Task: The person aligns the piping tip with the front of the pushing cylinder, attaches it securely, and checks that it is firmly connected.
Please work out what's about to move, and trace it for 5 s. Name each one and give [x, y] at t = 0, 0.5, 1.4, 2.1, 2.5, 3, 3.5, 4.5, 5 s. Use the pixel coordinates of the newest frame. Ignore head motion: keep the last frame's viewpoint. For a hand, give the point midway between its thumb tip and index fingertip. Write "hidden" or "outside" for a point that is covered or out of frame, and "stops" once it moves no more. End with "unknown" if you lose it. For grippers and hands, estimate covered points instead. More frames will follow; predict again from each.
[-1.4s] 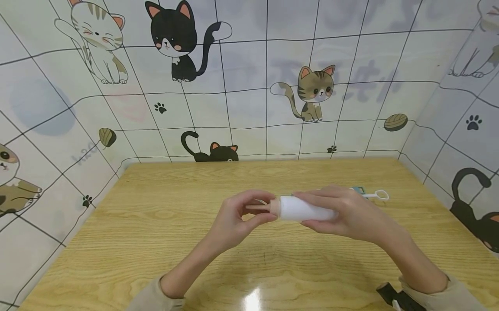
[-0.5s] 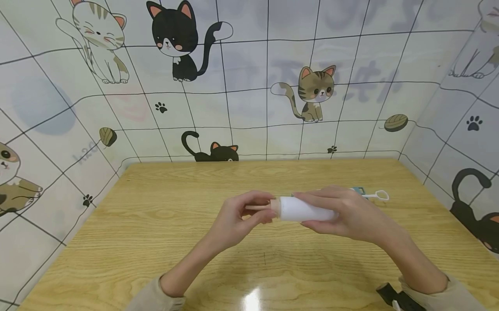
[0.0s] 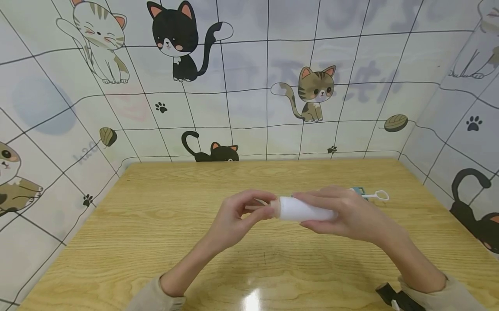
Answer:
left hand: [278, 207] [277, 208] [278, 209] [278, 211] [278, 207] [278, 210] stops

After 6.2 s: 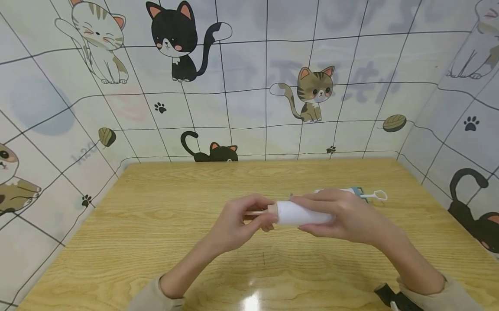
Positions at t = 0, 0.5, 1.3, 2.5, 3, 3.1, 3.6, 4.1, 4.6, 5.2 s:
white piping cylinder with pink trim: [306, 213] [306, 216] [304, 213] [287, 218] [286, 226] [286, 228] stops
pink piping tip with collar: [267, 213] [267, 215] [264, 212] [252, 217] [252, 225] [252, 227] [253, 229] stops
left hand: [280, 215] [281, 220] [276, 214] [262, 217] [264, 228] [263, 230] [262, 233] [261, 232] [261, 227] [252, 213]
right hand: [301, 216] [300, 218] [304, 214] [308, 222] [308, 230] [308, 230] [306, 233] [304, 230] [304, 222] [306, 201]

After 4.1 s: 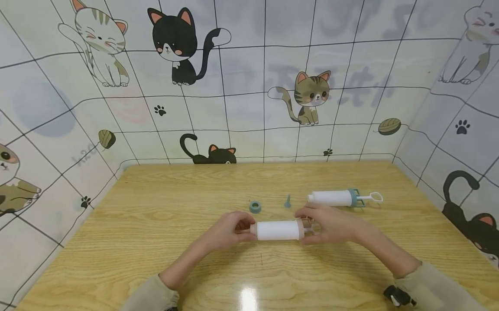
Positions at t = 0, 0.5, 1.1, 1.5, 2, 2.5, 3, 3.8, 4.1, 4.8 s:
blue collar ring: [255, 207] [255, 207] [255, 207] [255, 207] [255, 207] [255, 207] [256, 205] [255, 201] [254, 196] [256, 191]
blue piping tip: [288, 202] [288, 202] [288, 202] [288, 202] [288, 202] [288, 202] [286, 203] [291, 195] [291, 192] [285, 187]
left hand: [259, 233] [258, 228] [250, 214] [248, 208] [252, 205] [258, 205] [262, 206] [260, 201] [260, 197] [260, 193]
right hand: [302, 230] [301, 223] [303, 202] [300, 196] [295, 195] [290, 198] [289, 202] [290, 193] [288, 191] [286, 190]

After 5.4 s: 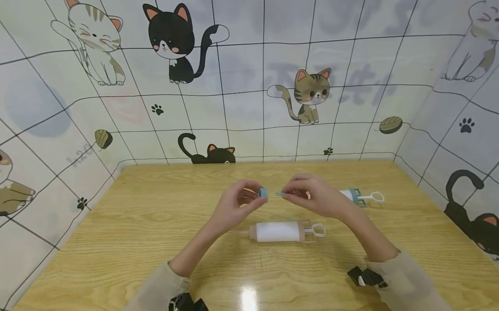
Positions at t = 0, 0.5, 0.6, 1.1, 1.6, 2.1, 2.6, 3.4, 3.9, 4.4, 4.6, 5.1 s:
blue collar ring: [264, 194] [268, 198] [270, 198] [271, 197] [271, 198] [273, 198] [272, 197] [275, 199] [277, 200] [278, 201] [277, 201] [274, 199]
blue piping tip: [282, 194] [282, 198] [282, 199] [279, 198] [277, 200] [269, 201] [268, 199] [265, 197] [264, 201] stops
left hand: [268, 196] [272, 200] [273, 201] [274, 201] [275, 200] [275, 201] [275, 200] [278, 203] [279, 203] [281, 205] [280, 205] [277, 202]
right hand: [288, 199] [284, 202] [284, 203] [282, 204] [283, 207] [283, 209] [283, 204] [284, 199] stops

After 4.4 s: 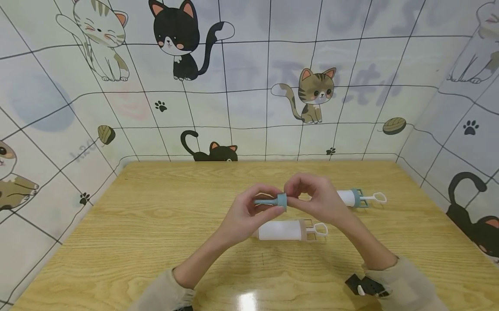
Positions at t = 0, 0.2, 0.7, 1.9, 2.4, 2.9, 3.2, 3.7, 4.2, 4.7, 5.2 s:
blue collar ring: [281, 200] [281, 200] [278, 198] [276, 197] [276, 198] [276, 198] [276, 199] [276, 198] [275, 198] [274, 196] [272, 195]
white piping cylinder with blue trim: [345, 198] [345, 198] [345, 198] [345, 198] [345, 198] [345, 198] [338, 200] [337, 200] [339, 200] [338, 192] [328, 187]
left hand: [285, 204] [284, 204] [281, 201] [278, 200] [279, 200] [279, 201] [278, 201] [278, 201] [278, 200] [276, 199] [275, 197]
right hand: [289, 198] [289, 199] [292, 198] [332, 185] [340, 192] [346, 196] [344, 197] [344, 198] [343, 201] [342, 192] [331, 188]

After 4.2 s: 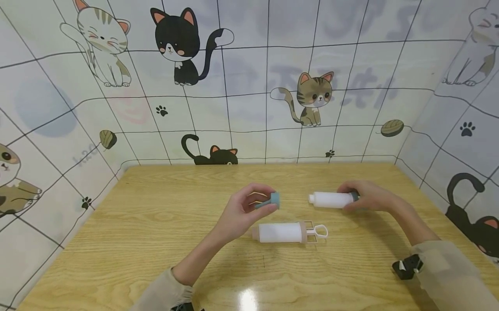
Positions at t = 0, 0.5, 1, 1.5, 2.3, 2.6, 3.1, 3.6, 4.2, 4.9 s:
blue collar ring: [274, 200] [273, 198] [271, 196] [270, 194] [268, 190] [268, 191] [267, 194] stops
blue piping tip: [264, 204] [262, 202] [261, 202] [259, 200] [256, 195] [254, 194] [252, 196] stops
white piping cylinder with blue trim: [335, 200] [334, 191] [322, 186] [311, 182] [306, 184] [305, 184] [297, 184] [295, 186] stops
left hand: [278, 202] [276, 200] [275, 199] [273, 198] [271, 194] [270, 194] [269, 197] stops
right hand: [342, 202] [341, 194] [330, 190] [322, 189] [316, 195] [315, 195] [313, 198] stops

